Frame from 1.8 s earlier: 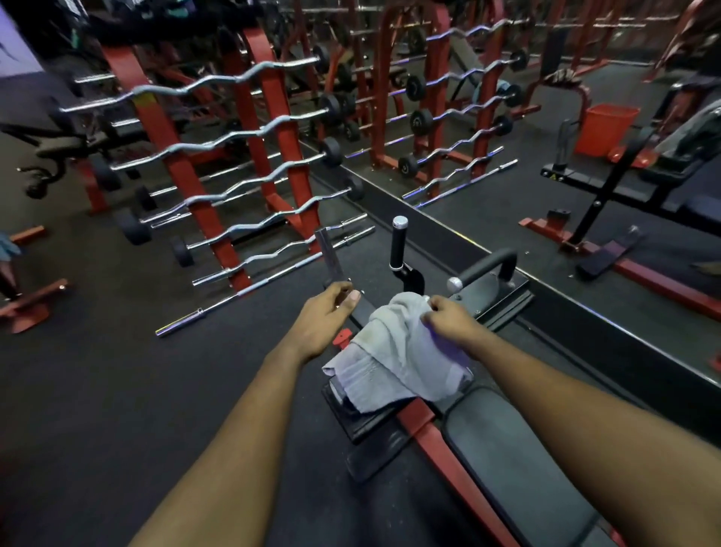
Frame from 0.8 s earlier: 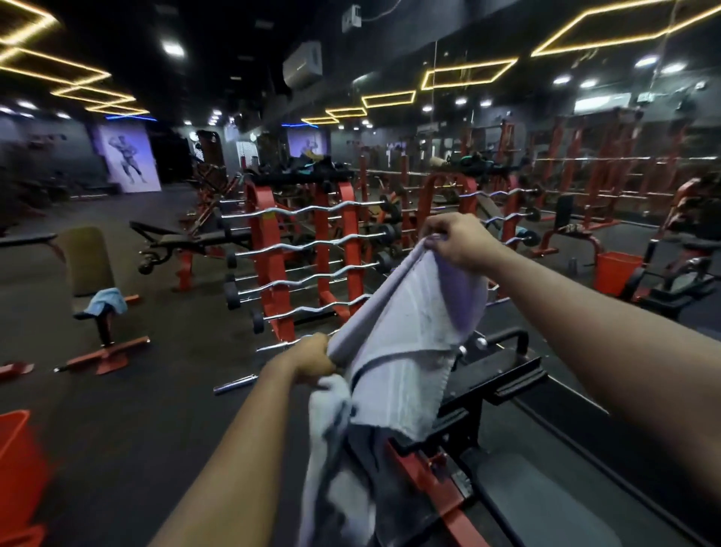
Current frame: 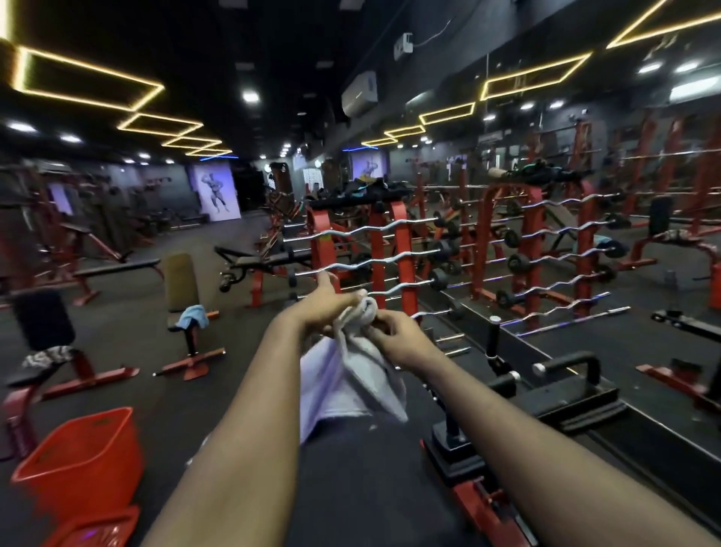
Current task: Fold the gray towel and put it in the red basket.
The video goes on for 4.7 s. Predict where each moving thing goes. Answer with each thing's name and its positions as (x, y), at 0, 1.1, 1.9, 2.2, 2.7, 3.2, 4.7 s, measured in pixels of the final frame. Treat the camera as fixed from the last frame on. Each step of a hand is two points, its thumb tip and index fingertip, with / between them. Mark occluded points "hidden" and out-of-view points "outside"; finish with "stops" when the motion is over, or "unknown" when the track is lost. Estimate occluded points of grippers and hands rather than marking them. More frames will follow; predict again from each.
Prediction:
gray towel: (344, 372) (396, 411) (382, 411) (411, 440) (406, 393) (408, 465) (643, 444)
left hand: (365, 292)/(335, 275) (242, 343)/(245, 331) (242, 333)/(257, 325) (283, 344)/(285, 339) (266, 321)/(262, 311) (366, 315)/(366, 306) (577, 358)/(580, 359)
right hand: (359, 328)/(356, 330) (485, 291)/(492, 294) (511, 323)/(508, 316) (524, 324)/(519, 321) (530, 306)/(534, 305) (386, 328)/(393, 328) outside

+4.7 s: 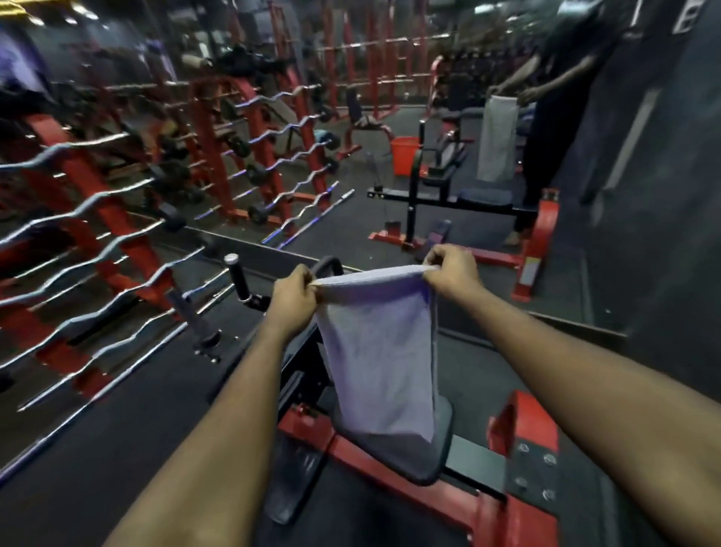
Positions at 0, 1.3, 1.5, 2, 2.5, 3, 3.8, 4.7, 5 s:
gray towel: (381, 352) (396, 466) (395, 470) (345, 423) outside outside outside outside outside
left hand: (309, 289)/(312, 289) (366, 407)/(348, 407) (369, 414)/(356, 417) (312, 406)/(297, 405) outside unknown
right hand: (432, 275)/(425, 273) (420, 404)/(435, 401) (410, 414)/(426, 415) (370, 388)/(371, 385) outside unknown

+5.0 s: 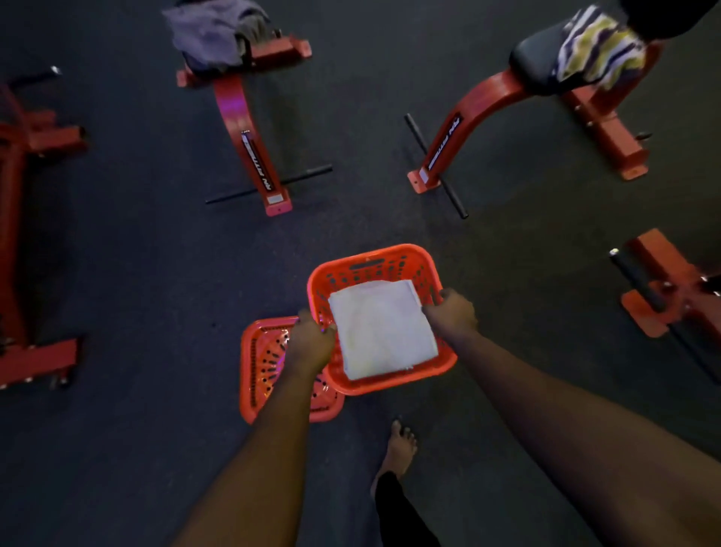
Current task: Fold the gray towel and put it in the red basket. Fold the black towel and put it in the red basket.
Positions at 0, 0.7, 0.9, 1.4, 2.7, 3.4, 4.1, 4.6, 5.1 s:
left hand: (332, 327)/(313, 322) outside outside outside outside outside outside outside outside
right hand: (425, 308)/(434, 304) (129, 279)/(123, 288) outside outside outside outside outside outside outside

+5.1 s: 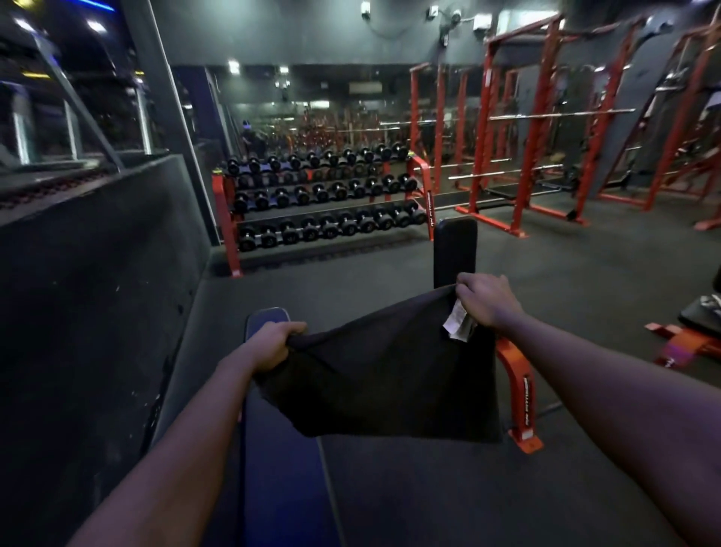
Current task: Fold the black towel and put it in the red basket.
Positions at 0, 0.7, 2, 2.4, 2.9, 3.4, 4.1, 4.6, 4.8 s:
black towel: (389, 372) (373, 385) (386, 397) (421, 450) (381, 399) (335, 434) (290, 526) outside outside
left hand: (282, 347)/(306, 338) (270, 382)/(257, 376) (287, 327)/(289, 330) (376, 324)/(365, 324) (338, 336)/(342, 300) (238, 349)/(247, 347) outside (240, 525)/(215, 518) outside
right hand: (462, 284)/(464, 299) (434, 266)/(435, 284) (531, 337)/(539, 338) (432, 331)/(436, 321) (382, 341)/(373, 327) (349, 335)/(338, 338) (325, 533)/(316, 533) (316, 503)/(328, 492) (305, 537)/(332, 520)

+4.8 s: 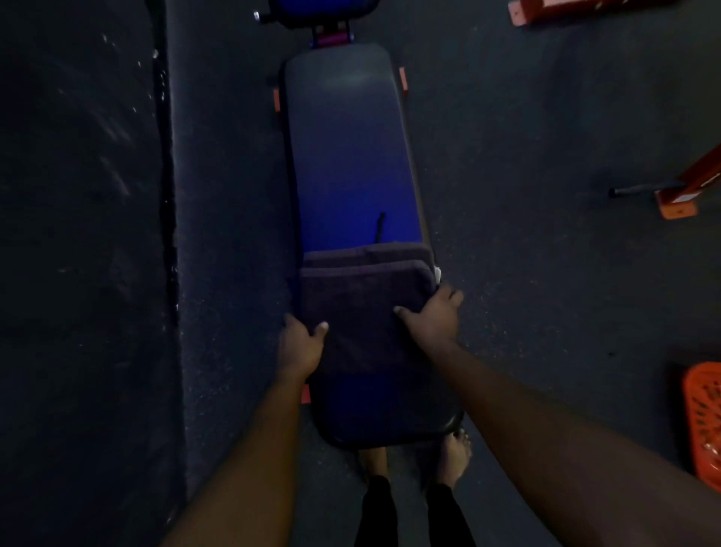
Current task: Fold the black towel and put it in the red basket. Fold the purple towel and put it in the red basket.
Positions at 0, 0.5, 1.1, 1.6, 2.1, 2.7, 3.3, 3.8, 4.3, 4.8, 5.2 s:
black towel: (365, 310) (421, 263) outside outside outside outside outside hidden hidden hidden hidden
left hand: (327, 321)/(295, 311) (391, 249)/(379, 262) outside unknown
right hand: (396, 310)/(432, 292) (519, 284)/(521, 272) unknown

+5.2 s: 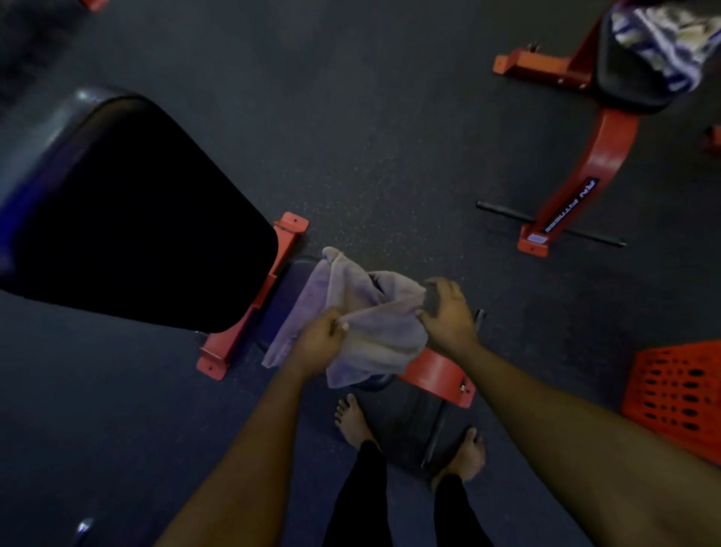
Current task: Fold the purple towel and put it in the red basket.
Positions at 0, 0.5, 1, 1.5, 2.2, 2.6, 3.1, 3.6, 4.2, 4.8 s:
purple towel: (351, 319) (360, 282) outside (455, 89) (523, 132) (537, 47) (480, 216) (507, 82) (407, 213) (316, 270)
left hand: (345, 323)/(341, 328) (422, 92)/(408, 129) unknown
right hand: (421, 314)/(424, 292) (385, 256)/(410, 242) (519, 112)/(522, 88) outside outside outside outside outside outside (404, 311)/(402, 295)

